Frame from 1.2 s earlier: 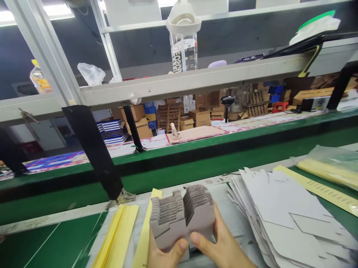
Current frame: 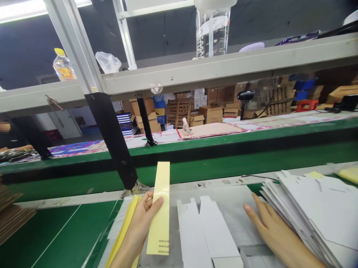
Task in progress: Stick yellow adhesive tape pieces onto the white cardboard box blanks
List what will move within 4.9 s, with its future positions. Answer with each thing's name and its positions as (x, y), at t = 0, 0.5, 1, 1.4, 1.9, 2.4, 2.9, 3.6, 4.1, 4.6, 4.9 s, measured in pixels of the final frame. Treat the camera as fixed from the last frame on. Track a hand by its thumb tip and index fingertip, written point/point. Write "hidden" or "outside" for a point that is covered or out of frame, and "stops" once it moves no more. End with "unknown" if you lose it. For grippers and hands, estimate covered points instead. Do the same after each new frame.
large pile of white box blanks: (322, 220) (349, 225) stops
yellow backing strip with few stickers: (160, 208) (164, 209) (164, 194) (167, 195) (161, 195) (162, 196) (161, 196) (162, 196) (163, 195) (167, 198) (170, 199)
white cardboard box blank: (206, 233) (206, 233) (206, 233) (206, 233) (206, 233) (206, 233) (206, 233) (206, 233) (212, 235) (263, 218) (263, 218)
left hand: (165, 196)/(161, 200) (164, 200)/(146, 186) (183, 224)/(178, 198) (186, 226)/(182, 201) (190, 247)/(176, 200) (191, 246)/(176, 201) (191, 246)/(176, 200) (191, 244)/(176, 201) (189, 229)/(176, 198) (187, 225)/(179, 200) (191, 230)/(182, 202)
right hand: (248, 208)/(253, 194) (181, 227)/(188, 234) (193, 210)/(194, 217) (192, 216)/(195, 224) (215, 200)/(218, 212) (212, 199)/(216, 210) (212, 201)/(215, 211) (207, 203)/(211, 200) (217, 209)/(216, 202) (244, 189)/(244, 186) (195, 223)/(197, 227)

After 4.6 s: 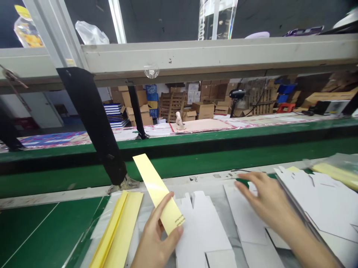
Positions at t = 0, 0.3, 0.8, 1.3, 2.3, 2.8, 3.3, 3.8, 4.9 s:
yellow backing strip with few stickers: (159, 194) (161, 194) (148, 186) (150, 192) (150, 190) (145, 189) (156, 191) (158, 193) (146, 193)
white cardboard box blank: (202, 231) (202, 231) (202, 231) (202, 231) (202, 231) (205, 231) (284, 216) (259, 216) (259, 216)
left hand: (180, 222)/(171, 195) (183, 226)/(175, 197) (180, 234)/(165, 193) (185, 244)/(167, 195) (185, 243)/(169, 196) (174, 212)/(161, 189) (175, 215)/(169, 193) (180, 224)/(173, 197) (191, 239)/(167, 194)
right hand: (236, 183)/(235, 179) (188, 219)/(189, 223) (212, 193)/(213, 202) (207, 194)/(208, 204) (203, 196)/(206, 194) (211, 196)/(207, 195) (269, 174)/(268, 168) (191, 220)/(193, 227) (207, 194)/(209, 205)

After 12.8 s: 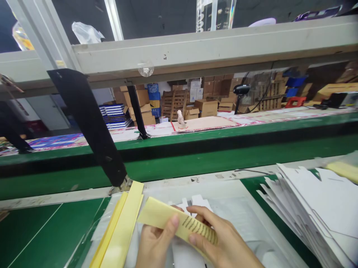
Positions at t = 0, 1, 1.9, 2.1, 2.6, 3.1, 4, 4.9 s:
yellow backing strip with many stickers: (179, 226) (173, 228) (176, 225) (176, 226) (173, 226) (172, 228) (173, 227) (165, 227)
left hand: (177, 214)/(177, 207) (179, 217)/(180, 222) (193, 228)/(191, 226) (194, 228)/(194, 230) (191, 229)/(191, 233) (190, 231)/(186, 240) (191, 228)/(189, 230) (185, 228)/(179, 240)
right hand: (191, 234)/(185, 217) (186, 238)/(194, 254) (192, 228)/(195, 239) (194, 229)/(196, 239) (193, 233)/(196, 241) (193, 235)/(197, 249) (194, 236)/(192, 228) (191, 239)/(192, 246)

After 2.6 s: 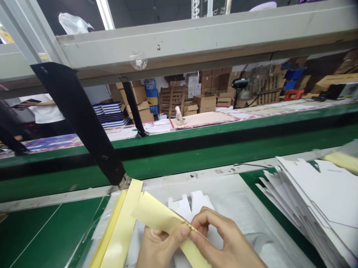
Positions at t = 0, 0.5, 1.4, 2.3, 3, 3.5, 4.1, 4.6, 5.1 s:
yellow backing strip with many stickers: (172, 223) (171, 225) (172, 224) (164, 224) (168, 226) (164, 220) (166, 218) (156, 219) (145, 216)
left hand: (190, 225)/(190, 229) (189, 227)/(185, 236) (190, 225)/(188, 227) (184, 225)/(179, 236) (190, 232)/(190, 233) (190, 227)/(185, 232) (191, 225)/(183, 219) (184, 223)/(179, 228) (183, 220)/(178, 222)
right hand: (193, 229)/(195, 237) (193, 231)/(196, 245) (193, 232)/(191, 224) (190, 235)/(191, 242) (198, 235)/(199, 240) (196, 237)/(193, 233) (193, 230)/(193, 236) (196, 230)/(196, 237) (192, 230)/(195, 237)

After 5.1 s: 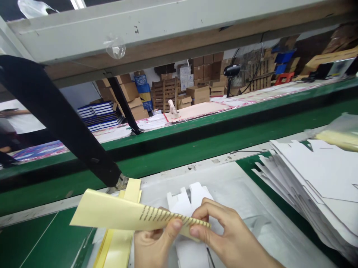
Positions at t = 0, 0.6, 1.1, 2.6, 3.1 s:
yellow backing strip with many stickers: (142, 217) (141, 211) (144, 210) (144, 201) (147, 202)
left hand: (181, 216)/(176, 218) (178, 214)/(173, 214) (180, 216)/(177, 215) (188, 217)/(187, 218) (192, 219)/(190, 222)

